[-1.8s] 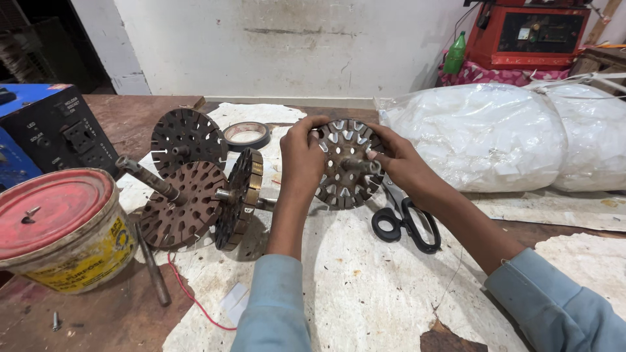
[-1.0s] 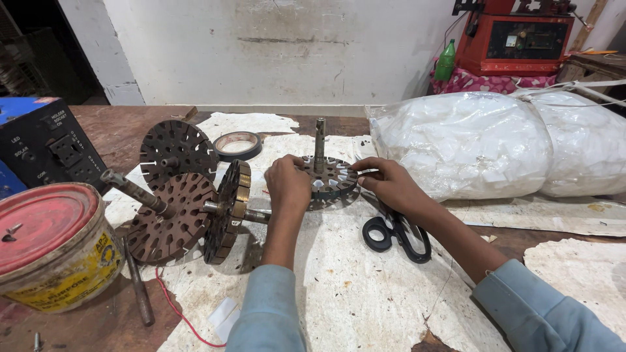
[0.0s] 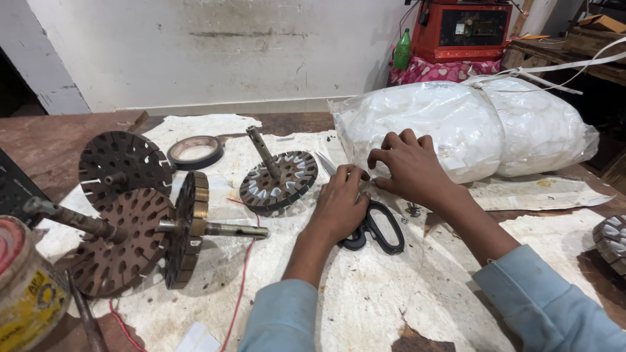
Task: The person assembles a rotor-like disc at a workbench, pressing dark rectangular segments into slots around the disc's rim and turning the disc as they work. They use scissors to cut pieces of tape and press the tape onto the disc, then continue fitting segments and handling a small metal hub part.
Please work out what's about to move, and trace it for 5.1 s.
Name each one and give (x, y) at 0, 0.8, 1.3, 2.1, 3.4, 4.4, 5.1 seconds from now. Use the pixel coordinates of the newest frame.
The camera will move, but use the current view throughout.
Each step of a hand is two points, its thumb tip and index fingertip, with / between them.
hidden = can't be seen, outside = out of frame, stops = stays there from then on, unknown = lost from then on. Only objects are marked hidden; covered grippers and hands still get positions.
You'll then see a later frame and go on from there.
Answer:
slotted rotor disc with shaft and white inserts: (279, 181) (279, 181) (279, 181) (279, 181) (302, 195) (298, 179) (298, 169)
small white insulation piece: (194, 336) (194, 336) (234, 254) (284, 151) (339, 196) (338, 182) (326, 170)
left hand: (366, 195)/(362, 174) (369, 181)/(358, 186) (372, 179)/(363, 188) (353, 174)/(349, 167) (316, 210)/(313, 191) (324, 189)/(315, 170) (319, 174)/(307, 149)
right hand: (378, 188)/(374, 167) (241, 329)/(225, 308) (199, 336)/(167, 338) (288, 157)/(284, 155) (346, 199)/(340, 198) (348, 180)/(343, 177) (325, 163)/(321, 160)

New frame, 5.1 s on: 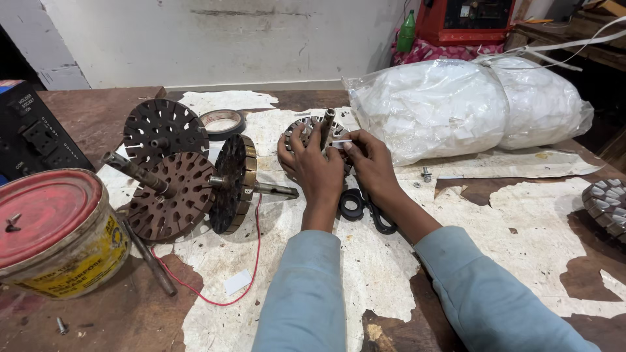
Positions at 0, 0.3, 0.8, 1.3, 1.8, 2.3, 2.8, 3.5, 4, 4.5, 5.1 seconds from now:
slotted rotor disc with shaft and white inserts: (315, 143) (316, 144) (318, 145) (318, 148) (321, 148) (321, 142) (325, 149) (329, 139) (326, 134) (351, 142) (357, 143)
small white insulation piece: (340, 145) (341, 149) (350, 149) (349, 149) (352, 150) (349, 147) (356, 140) (337, 146) (353, 136) (370, 125) (373, 118)
left hand: (331, 150)/(320, 126) (331, 156)/(321, 130) (334, 157)/(324, 131) (337, 155)/(322, 127) (343, 155)/(326, 128) (330, 156)/(311, 133) (300, 140)/(293, 143) (306, 134)/(300, 125) (312, 134)/(311, 116) (331, 141)/(336, 117) (373, 129)/(359, 131)
right hand: (339, 139)/(334, 136) (341, 143)/(338, 142) (351, 144)/(347, 142) (349, 143)/(349, 140) (352, 147)/(352, 145) (352, 145)/(345, 137) (351, 140)/(351, 136) (346, 153)/(343, 137) (361, 146)/(354, 143) (375, 131)/(378, 122) (371, 122)/(372, 116)

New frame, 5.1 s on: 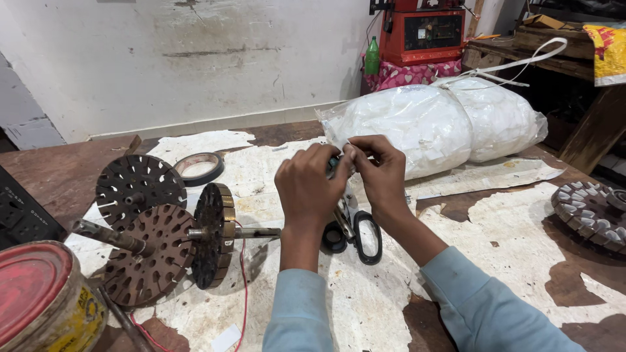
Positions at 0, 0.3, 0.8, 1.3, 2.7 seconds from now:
slotted rotor disc with shaft and white inserts: (336, 170) (336, 174) (309, 185) stops
black-handled scissors: (350, 224) (350, 224) (350, 224) (353, 228) (329, 168)
small white insulation piece: (348, 145) (338, 144) (321, 127) (277, 134) (293, 134)
left hand: (349, 155)/(336, 158) (333, 143)/(329, 144) (320, 133)/(314, 139) (271, 137)/(276, 148) (285, 136)/(289, 127)
right hand: (347, 148)/(347, 143) (342, 153)/(339, 144) (346, 205)/(367, 219) (334, 237)/(368, 216) (322, 190)/(336, 179)

